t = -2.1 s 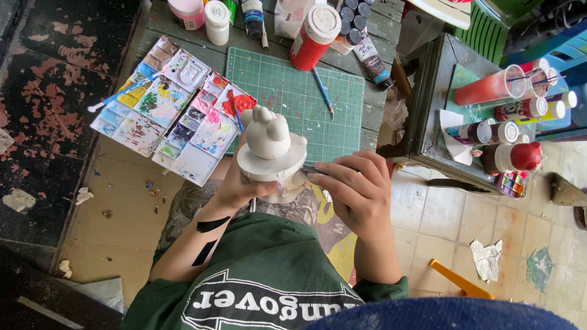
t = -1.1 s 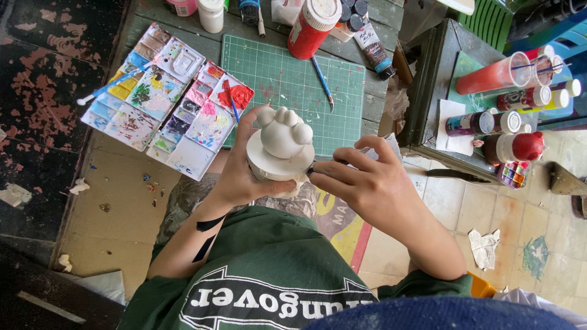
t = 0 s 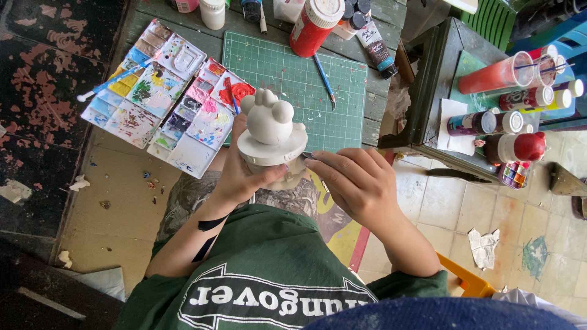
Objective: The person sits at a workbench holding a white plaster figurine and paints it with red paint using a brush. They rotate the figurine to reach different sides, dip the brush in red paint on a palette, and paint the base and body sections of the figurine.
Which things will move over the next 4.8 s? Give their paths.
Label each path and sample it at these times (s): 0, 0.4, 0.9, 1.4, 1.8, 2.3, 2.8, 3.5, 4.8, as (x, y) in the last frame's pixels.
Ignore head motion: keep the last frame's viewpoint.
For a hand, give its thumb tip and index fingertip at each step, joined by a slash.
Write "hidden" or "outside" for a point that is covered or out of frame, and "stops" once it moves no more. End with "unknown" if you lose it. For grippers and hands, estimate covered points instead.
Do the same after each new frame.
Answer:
white plaster figurine: (272, 138) (274, 138) (277, 141) (278, 142) (279, 140) (287, 138) (280, 138) (282, 136) (282, 145)
grey sandpaper piece: (312, 158) (311, 157) (317, 161) (320, 160) (325, 158) (332, 173) (336, 156) (318, 168) (320, 163)
left hand: (281, 169)/(261, 112) (283, 167)/(263, 114) (278, 165)/(272, 117) (284, 170)/(270, 119) (287, 169)/(268, 117) (300, 171)/(265, 114) (284, 164)/(272, 115) (295, 168)/(263, 112) (308, 173)/(258, 113)
right hand: (321, 175)/(311, 159) (323, 168)/(313, 158) (336, 172)/(329, 164) (330, 175)/(325, 167) (329, 167)/(326, 166) (348, 173)/(350, 183) (347, 158)/(348, 164) (327, 169)/(330, 176) (334, 169)/(329, 173)

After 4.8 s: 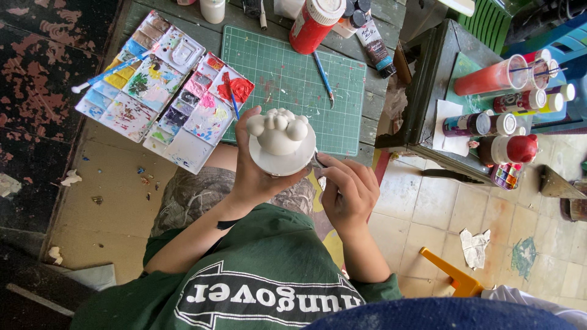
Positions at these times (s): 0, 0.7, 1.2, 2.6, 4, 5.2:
grey sandpaper piece: (318, 160) (322, 160) (339, 159) (332, 166) (322, 213) (322, 184)
left hand: (306, 170)/(257, 108) (304, 176)/(263, 107) (299, 178)/(270, 111) (305, 154)/(263, 116) (268, 171)/(277, 120) (261, 152)/(273, 121)
right hand: (332, 167)/(328, 170) (337, 169)/(330, 172) (346, 158)/(345, 161) (336, 170)/(341, 173) (312, 188)/(299, 152) (321, 169)/(330, 149)

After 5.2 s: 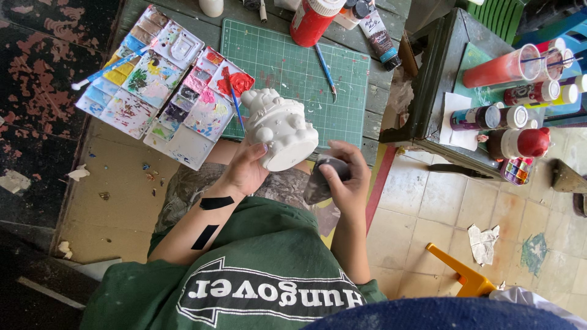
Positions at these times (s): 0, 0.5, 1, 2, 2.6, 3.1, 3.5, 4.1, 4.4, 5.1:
white plaster figurine: (279, 130) (275, 135) (272, 141) (300, 154) (273, 137) (284, 150) (279, 141) (273, 131) (268, 135) (282, 145)
grey sandpaper piece: (325, 180) (328, 167) (331, 171) (324, 176) (341, 153) (362, 156) (355, 147) (410, 163) (345, 167) (316, 143)
left hand: (262, 148)/(275, 116) (269, 156)/(271, 109) (276, 173)/(272, 110) (311, 162)/(295, 138) (292, 172)/(262, 110) (299, 178)/(283, 125) (292, 168)/(278, 125) (262, 145)/(275, 109) (276, 163)/(255, 105) (295, 150)/(269, 129)
right hand: (323, 165)/(333, 144) (324, 157)/(328, 151) (326, 163)/(329, 160) (332, 164)/(331, 142) (347, 157)/(346, 143) (332, 178)/(324, 171) (325, 175)/(317, 164) (398, 187)/(394, 187) (363, 156)/(374, 151) (321, 159)/(325, 141)

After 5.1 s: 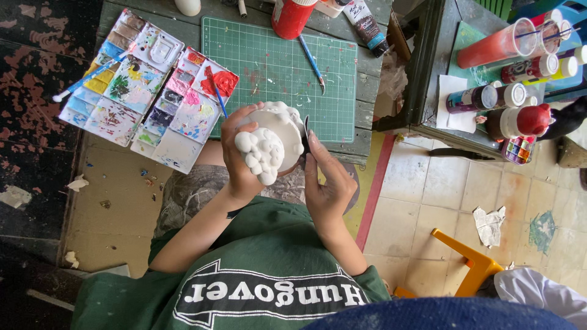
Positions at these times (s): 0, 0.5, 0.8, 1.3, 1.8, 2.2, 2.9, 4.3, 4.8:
white plaster figurine: (271, 141) (267, 131) (257, 134) (251, 130) (253, 132) (251, 130) (248, 126) (261, 133) (262, 135)
grey sandpaper piece: (306, 138) (328, 149) (337, 175) (301, 187) (311, 185) (327, 171) (316, 122) (327, 148) (326, 160)
left hand: (285, 146)/(256, 127) (284, 145)/(251, 118) (283, 166)/(247, 105) (274, 163)/(240, 108) (267, 157)/(241, 106) (246, 146)/(248, 105) (247, 137)/(240, 103) (278, 162)/(249, 103) (283, 165)/(254, 109)
right hand: (311, 153)/(313, 135) (349, 145)/(347, 132) (351, 141)/(337, 134) (299, 170)/(297, 140) (308, 176)/(307, 143) (338, 152)/(343, 133) (339, 115)/(347, 116) (338, 148)/(344, 134) (319, 149)/(320, 142)

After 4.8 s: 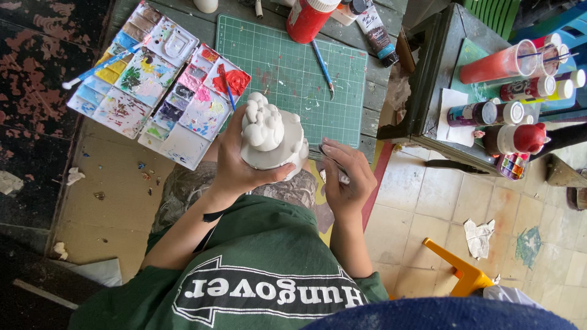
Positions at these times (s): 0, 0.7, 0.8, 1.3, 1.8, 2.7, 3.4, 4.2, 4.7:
white plaster figurine: (272, 137) (268, 136) (265, 132) (268, 135) (271, 136) (270, 155) (256, 132) (264, 139) (257, 132)
grey sandpaper piece: (332, 165) (335, 155) (334, 155) (333, 154) (337, 158) (325, 164) (324, 157) (342, 145) (339, 140)
left hand: (291, 168)/(265, 110) (293, 164)/(255, 105) (291, 159)/(254, 102) (293, 165)/(256, 104) (293, 162)/(258, 103) (296, 169)/(254, 112) (290, 159)/(236, 104) (293, 171)/(252, 115) (286, 162)/(246, 110)
right hand: (327, 154)/(329, 147) (314, 162)/(306, 159) (313, 162)/(306, 159) (317, 159)/(310, 158) (316, 166)/(305, 166) (319, 156)/(317, 151) (319, 157)/(310, 153) (309, 159)/(304, 158) (298, 157)/(300, 154)

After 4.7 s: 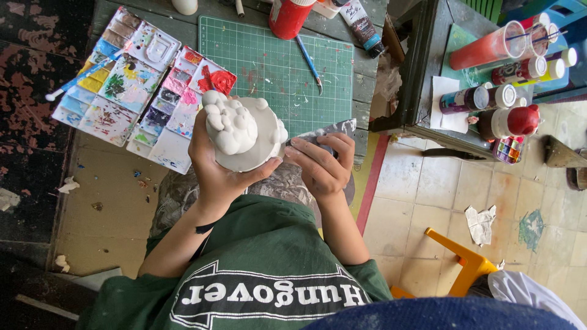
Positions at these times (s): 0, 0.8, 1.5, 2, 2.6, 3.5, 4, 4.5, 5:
white plaster figurine: (244, 131) (245, 129) (247, 118) (194, 104) (97, 135) (155, 122) (161, 127) (159, 120) (137, 133)
grey sandpaper piece: (327, 134) (307, 181) (284, 183) (325, 144) (330, 69) (338, 65) stops
blue paintbrush with red tip: (210, 80) (210, 80) (210, 80) (210, 80) (210, 80) (193, 90) (255, 83) (254, 79) (250, 77)
left hand: (276, 159)/(231, 109) (262, 159)/(234, 100) (265, 140)/(230, 101) (208, 115)/(180, 83) (115, 159)/(90, 122) (156, 145)/(144, 98) (172, 157)/(149, 99) (147, 142)/(154, 85) (135, 157)/(134, 101)
right hand: (288, 153)/(289, 150) (291, 183)/(309, 126) (268, 185)/(272, 137) (326, 128)/(336, 101) (344, 48)/(348, 47) (256, 128)/(233, 120) (297, 93)/(300, 92) (281, 100)/(284, 99) (279, 100)/(281, 98)

